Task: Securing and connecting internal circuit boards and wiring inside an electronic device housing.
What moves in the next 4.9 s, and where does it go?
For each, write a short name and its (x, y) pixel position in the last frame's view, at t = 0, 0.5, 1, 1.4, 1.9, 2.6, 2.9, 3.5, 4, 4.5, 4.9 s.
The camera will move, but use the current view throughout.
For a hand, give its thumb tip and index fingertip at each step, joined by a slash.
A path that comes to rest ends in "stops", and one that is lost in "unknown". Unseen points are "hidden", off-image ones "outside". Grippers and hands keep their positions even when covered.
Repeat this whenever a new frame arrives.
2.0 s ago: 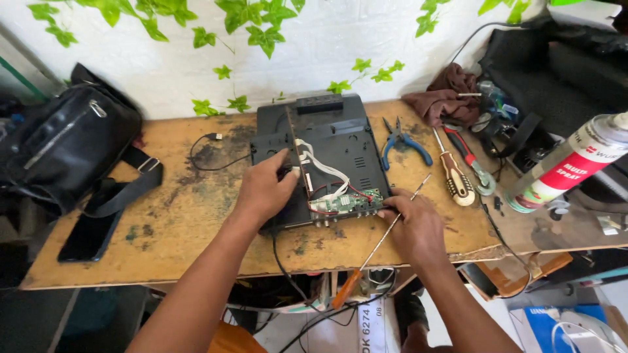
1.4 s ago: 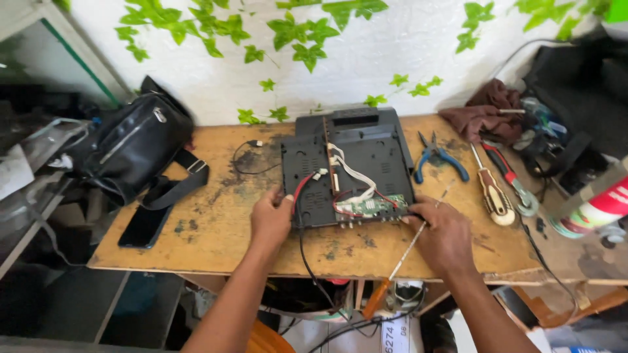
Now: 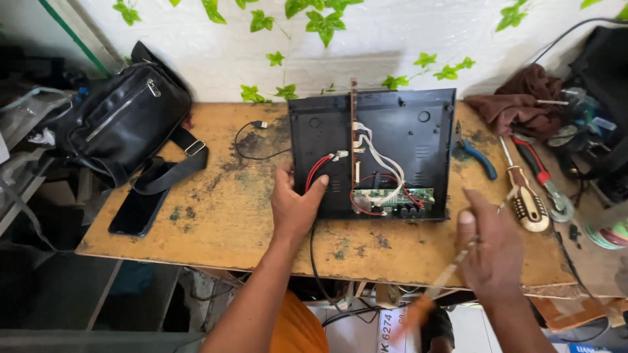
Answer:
long orange-handled screwdriver: (451, 269) (536, 246) (528, 278) (527, 285) (515, 294) (511, 293) (514, 291) (503, 279) (499, 278) (486, 287) (484, 291)
right hand: (468, 214)/(464, 191) (463, 211)/(463, 214) (447, 215)/(446, 212) (450, 214)/(450, 210) (438, 234)/(434, 227) (434, 228)/(431, 219) (444, 222)/(443, 213) (417, 227)/(415, 234) (412, 226)/(413, 232) (398, 229)/(395, 224) (395, 227)/(394, 224)

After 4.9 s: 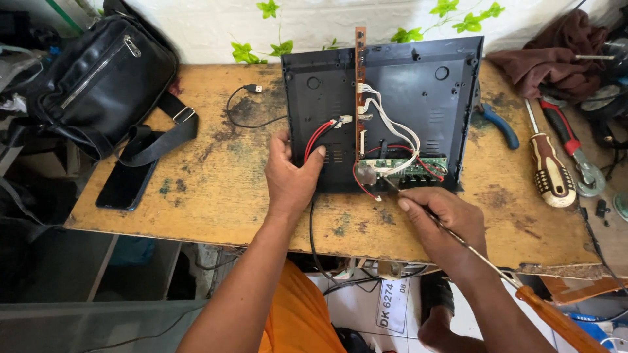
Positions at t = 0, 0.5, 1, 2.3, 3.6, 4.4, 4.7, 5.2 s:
long orange-handled screwdriver: (498, 271) (489, 253) (492, 253) (526, 174) (588, 115) (591, 78) (622, 87) outside
right hand: (401, 200)/(399, 197) (415, 175)/(412, 171) (407, 172)/(405, 172) (520, 203)/(506, 233) (552, 111)/(519, 133) (532, 98)/(512, 125) (549, 105)/(523, 131) (534, 180)/(517, 186)

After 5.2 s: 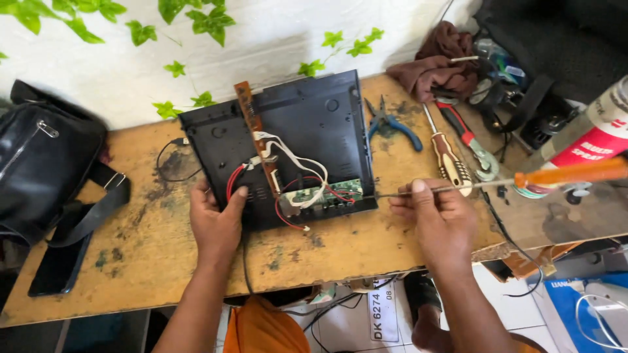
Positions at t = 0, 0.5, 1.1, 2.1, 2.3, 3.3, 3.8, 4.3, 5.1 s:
long orange-handled screwdriver: (500, 182) (497, 198) (491, 194) (452, 234) (447, 242) (404, 243) (389, 257) (376, 251) (377, 257)
right hand: (421, 182)/(411, 189) (419, 185)/(412, 194) (422, 179)/(417, 190) (405, 210)/(404, 217) (404, 216)/(402, 226) (366, 224)/(361, 225) (337, 228)/(334, 222) (323, 229)/(320, 232) (319, 235)/(320, 234)

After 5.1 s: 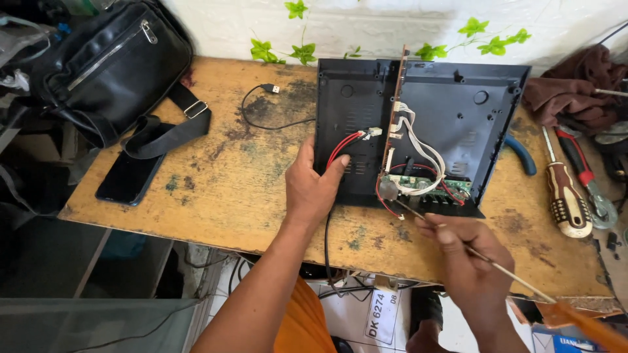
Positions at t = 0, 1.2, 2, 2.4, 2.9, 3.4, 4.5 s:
long orange-handled screwdriver: (510, 275) (435, 203) (418, 213) (417, 216) (419, 209) (416, 212) (439, 217)
right hand: (438, 232)/(433, 230) (446, 215)/(428, 193) (426, 221)/(419, 182) (416, 220)/(416, 175) (422, 219)/(417, 170) (425, 220)/(427, 166) (441, 219)/(448, 196)

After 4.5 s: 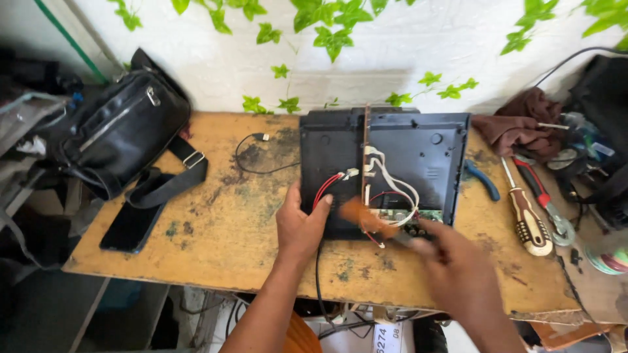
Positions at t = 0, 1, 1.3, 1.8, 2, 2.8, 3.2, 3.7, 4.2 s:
long orange-handled screwdriver: (417, 245) (478, 218) (478, 218) (484, 232) stops
black cable with red wires and white connectors: (331, 181) (337, 179) (336, 179) (331, 183) (330, 181) (325, 273) stops
left hand: (327, 197)/(310, 176) (331, 192)/(315, 174) (330, 191)/(309, 172) (327, 193)/(299, 174) (328, 193)/(295, 176) (326, 191)/(295, 172) (363, 184)/(348, 169) (365, 181)/(354, 168) (356, 172)/(351, 154)
right hand: (419, 247)/(424, 225) (485, 238)/(480, 223) (478, 238)/(483, 216) (393, 246)/(398, 225) (392, 241)/(394, 222) (386, 244)/(385, 224) (367, 232)/(366, 219) (378, 225)/(379, 213) (378, 231)/(378, 218)

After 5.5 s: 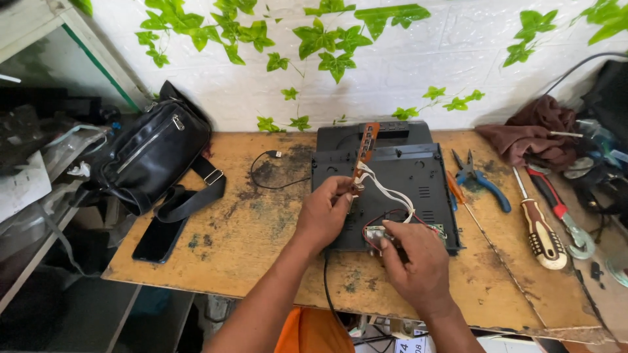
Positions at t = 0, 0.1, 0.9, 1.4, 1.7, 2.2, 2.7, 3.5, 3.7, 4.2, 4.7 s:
narrow brown circuit board strip: (361, 165) (362, 165) (411, 211) (420, 210) (419, 209) (412, 206) (411, 205) (413, 205) (412, 204) stops
black cable with red wires and white connectors: (327, 279) (327, 279) (347, 193) (347, 193) (350, 197) (341, 197) (342, 198) (341, 201) (344, 206) (350, 216) (355, 218)
left hand: (350, 194)/(354, 183) (350, 193)/(355, 181) (357, 208)/(369, 195) (347, 196)/(346, 190) (350, 202)/(352, 191) (341, 201)/(344, 191) (342, 203)/(341, 194) (342, 205)/(343, 203) (345, 209)/(348, 206) (348, 216)/(354, 215) (352, 217)/(359, 212)
right hand: (385, 243)/(386, 224) (386, 242)/(388, 224) (402, 215)/(402, 208) (414, 214)/(416, 212) (416, 206)/(408, 213) (415, 204)/(403, 214) (414, 207)/(403, 212) (416, 205)/(404, 212) (416, 204)/(404, 212) (413, 203)/(403, 213) (408, 208)/(403, 205)

